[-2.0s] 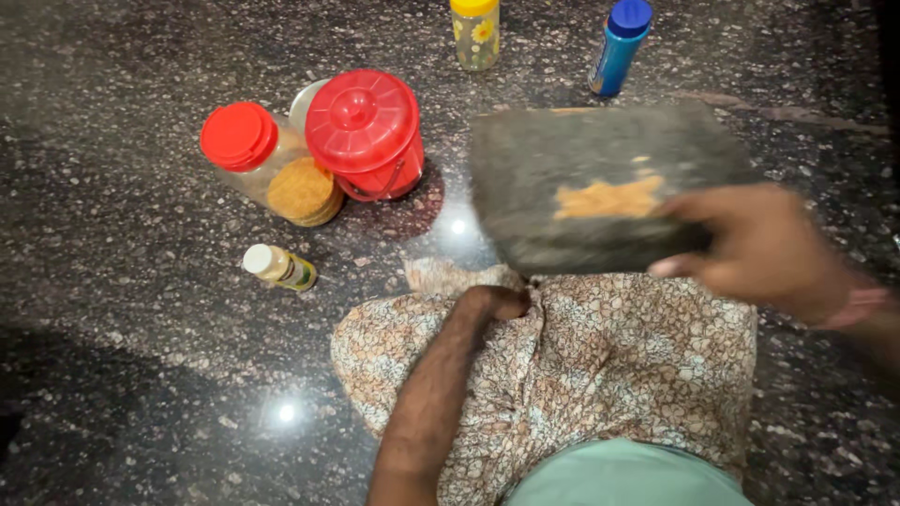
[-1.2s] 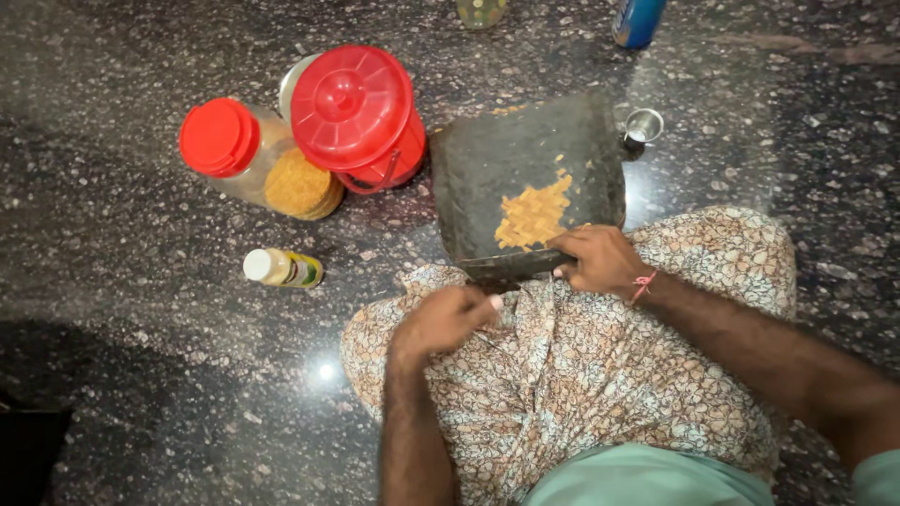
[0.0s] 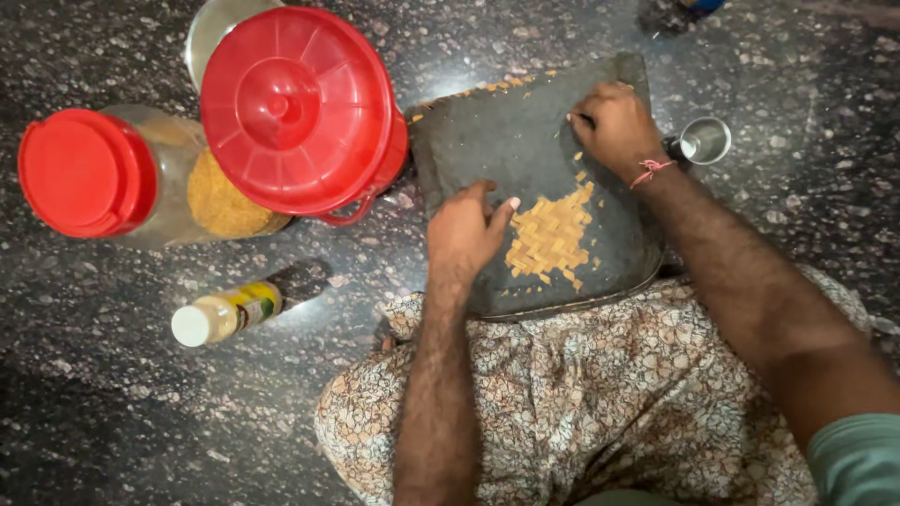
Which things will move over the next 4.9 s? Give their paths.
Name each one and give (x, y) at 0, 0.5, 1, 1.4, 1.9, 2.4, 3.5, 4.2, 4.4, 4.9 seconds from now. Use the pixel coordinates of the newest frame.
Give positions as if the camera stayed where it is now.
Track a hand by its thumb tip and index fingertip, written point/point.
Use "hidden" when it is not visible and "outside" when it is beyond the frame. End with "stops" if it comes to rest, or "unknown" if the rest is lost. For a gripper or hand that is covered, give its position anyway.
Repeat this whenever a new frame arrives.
blue Horlicks jar: (699, 4) (699, 4) (699, 4) (699, 4) (699, 4) outside (577, 230) (584, 212) (584, 215) (599, 240)
blue jar lid: hidden hidden hidden hidden hidden hidden (524, 287) (531, 310) (523, 305) (478, 296)
left hand: (513, 205)/(491, 188) (510, 200)/(488, 180) (512, 201)/(488, 180) (512, 201)/(488, 179) (514, 199)/(489, 176) (508, 192)/(486, 174) (524, 215)/(501, 194) (515, 217)/(485, 217) (486, 206)/(487, 217) (471, 206)/(469, 213)
right hand: (573, 120)/(578, 115) (575, 110)/(583, 99) (560, 80)/(562, 70) (565, 83)/(564, 72) (583, 169)/(561, 157) (687, 6)/outside (525, 231)/(523, 181) (544, 206)/(531, 166) (551, 200)/(532, 162) (574, 217)/(537, 211)

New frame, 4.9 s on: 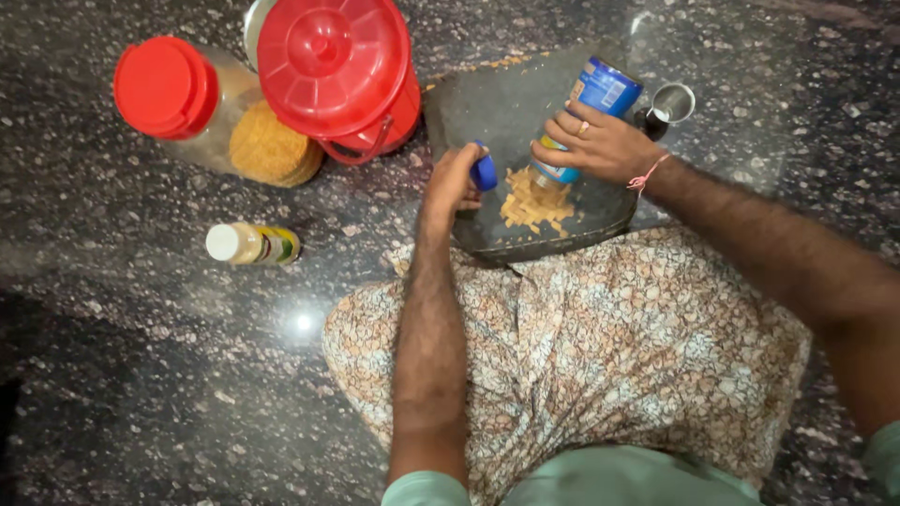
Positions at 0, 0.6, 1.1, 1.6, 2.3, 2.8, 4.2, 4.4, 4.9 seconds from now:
dark winnowing tray: (529, 152) (529, 152) (529, 152) (529, 152) (529, 152) (529, 152) (502, 140) (493, 145) (512, 151)
blue Horlicks jar: (584, 124) (583, 127) (581, 139) (598, 117) (601, 95) outside outside outside (672, 9)
blue jar lid: (482, 169) (476, 171) (473, 168) (467, 158) (457, 129) (461, 58) (511, 0) stops
pile of peanuts: (539, 201) (525, 200) (525, 200) (525, 200) (525, 200) (525, 200) (525, 200) (504, 198) (523, 250)
left hand: (480, 149)/(479, 163) (475, 141)/(474, 156) (472, 135)/(473, 153) (463, 125)/(466, 138) (469, 131)/(446, 112) (488, 77)/(437, 52) (422, 162)/(425, 181) (415, 176)/(418, 179) (414, 212)/(430, 212)
right hand: (570, 151)/(537, 143) (577, 158)/(526, 156) (569, 171)/(526, 156) (603, 143)/(544, 132) (581, 133)/(608, 54) outside outside (649, 4)/outside (642, 23)/outside

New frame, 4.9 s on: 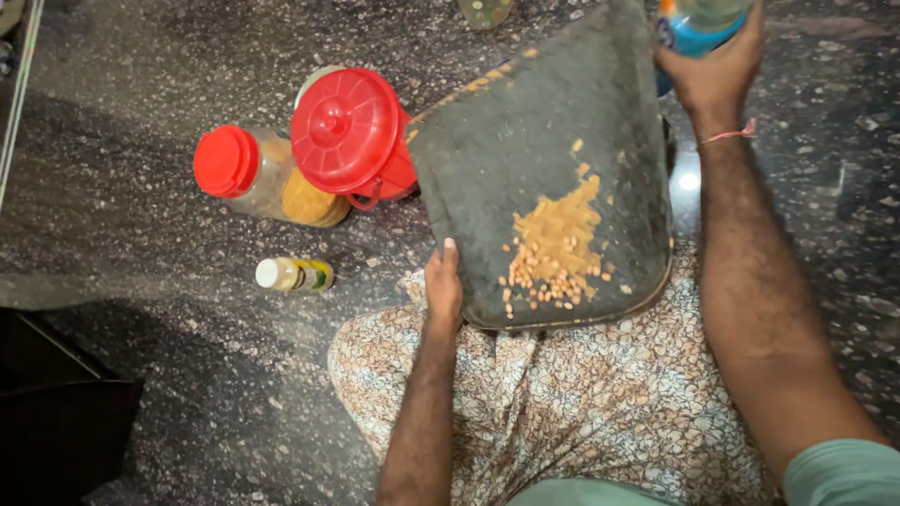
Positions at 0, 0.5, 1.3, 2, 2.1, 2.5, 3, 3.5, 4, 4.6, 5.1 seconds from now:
dark winnowing tray: (546, 183) (449, 332) (583, 370) (570, 371) (578, 381) stops
blue Horlicks jar: (692, 31) (546, 144) hidden hidden hidden hidden hidden hidden (531, 230) stops
pile of peanuts: (551, 275) (443, 441) (535, 490) outside outside (593, 481) (590, 486) (589, 495) (602, 478) stops
left hand: (448, 244)/(465, 244) (349, 390)/(361, 407) (469, 416)/(460, 435) (459, 455)/(431, 447) (459, 457)/(428, 442) outside/(516, 467) (526, 505)/(532, 493) (557, 502)/(556, 495) (518, 398)/(522, 395) (539, 192)/(547, 191) (558, 213)/(536, 167)
right hand: (664, 48)/outside (528, 172)/(560, 120) unknown

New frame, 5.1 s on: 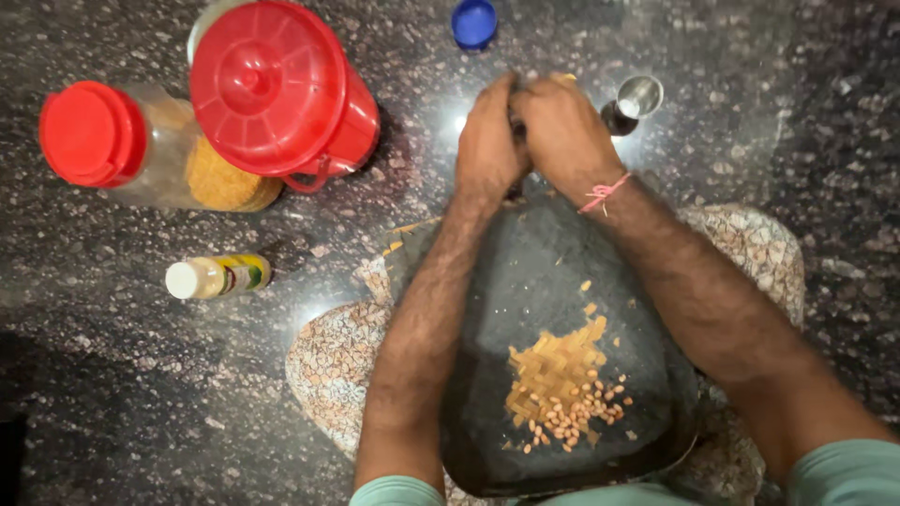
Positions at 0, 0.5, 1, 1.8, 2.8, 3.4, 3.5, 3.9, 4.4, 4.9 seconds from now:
left hand: (535, 128)/(511, 66) (511, 202)/(476, 169) (541, 409)/(558, 366) (532, 405)/(544, 378) (522, 353)/(527, 338) (483, 104)/(476, 98) (483, 105)/(476, 99) (506, 122)/(497, 114) (548, 192)/(525, 159) (538, 415)/(550, 374)
right hand: (525, 119)/(515, 107) (503, 173)/(496, 156) (610, 416)/(577, 362) (590, 350)/(581, 344) (514, 131)/(506, 121) (507, 124)/(501, 114) (508, 122)/(502, 112) (549, 155)/(540, 151) (625, 415)/(559, 344) (604, 433)/(581, 414)

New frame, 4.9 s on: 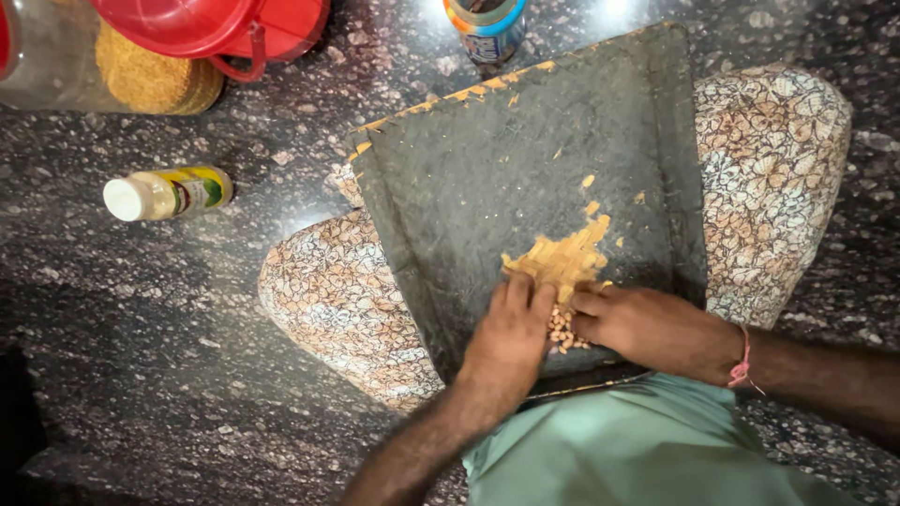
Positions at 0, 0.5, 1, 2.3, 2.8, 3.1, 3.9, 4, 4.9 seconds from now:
pile of peanuts: (565, 329) (582, 326) (582, 326) (582, 326) (557, 351) (572, 333) (605, 337) stops
left hand: (533, 330)/(545, 287) (531, 324)/(542, 304) (532, 307)/(530, 292) outside (566, 369)/(536, 296) (560, 345)/(561, 314) (556, 339)/(568, 316) (558, 339)/(570, 315) (434, 136)/(423, 125)
right hand: (604, 342)/(579, 325) (603, 259)/(560, 252) outside (534, 28)/outside (594, 359)/(559, 333) (614, 357)/(595, 337) outside outside outside

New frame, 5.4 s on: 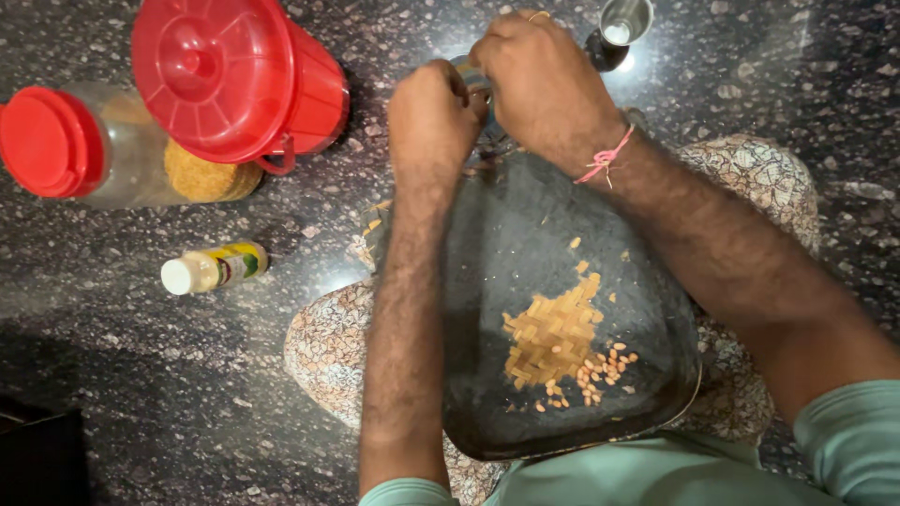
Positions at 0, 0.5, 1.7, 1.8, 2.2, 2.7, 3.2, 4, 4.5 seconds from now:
pile of peanuts: (596, 372) (596, 372) (596, 372) (596, 372) (596, 372) (596, 372) (596, 372) (594, 386) (589, 391)
left hand: (474, 100)/(458, 97) (483, 96)/(463, 95) (539, 407)/(545, 379) (537, 409)/(542, 379) (503, 310)/(495, 302) (458, 99)/(449, 91) (494, 200)/(468, 195) (568, 396)/(579, 373) (568, 392)/(570, 376)
right hand: (500, 75)/(482, 65) (564, 288)/(542, 254) (600, 381)/(580, 372) (591, 361)/(569, 353) (492, 114)/(478, 112) (481, 92)/(456, 80) (472, 128)/(455, 118) (631, 391)/(614, 374) (607, 373)/(598, 372)

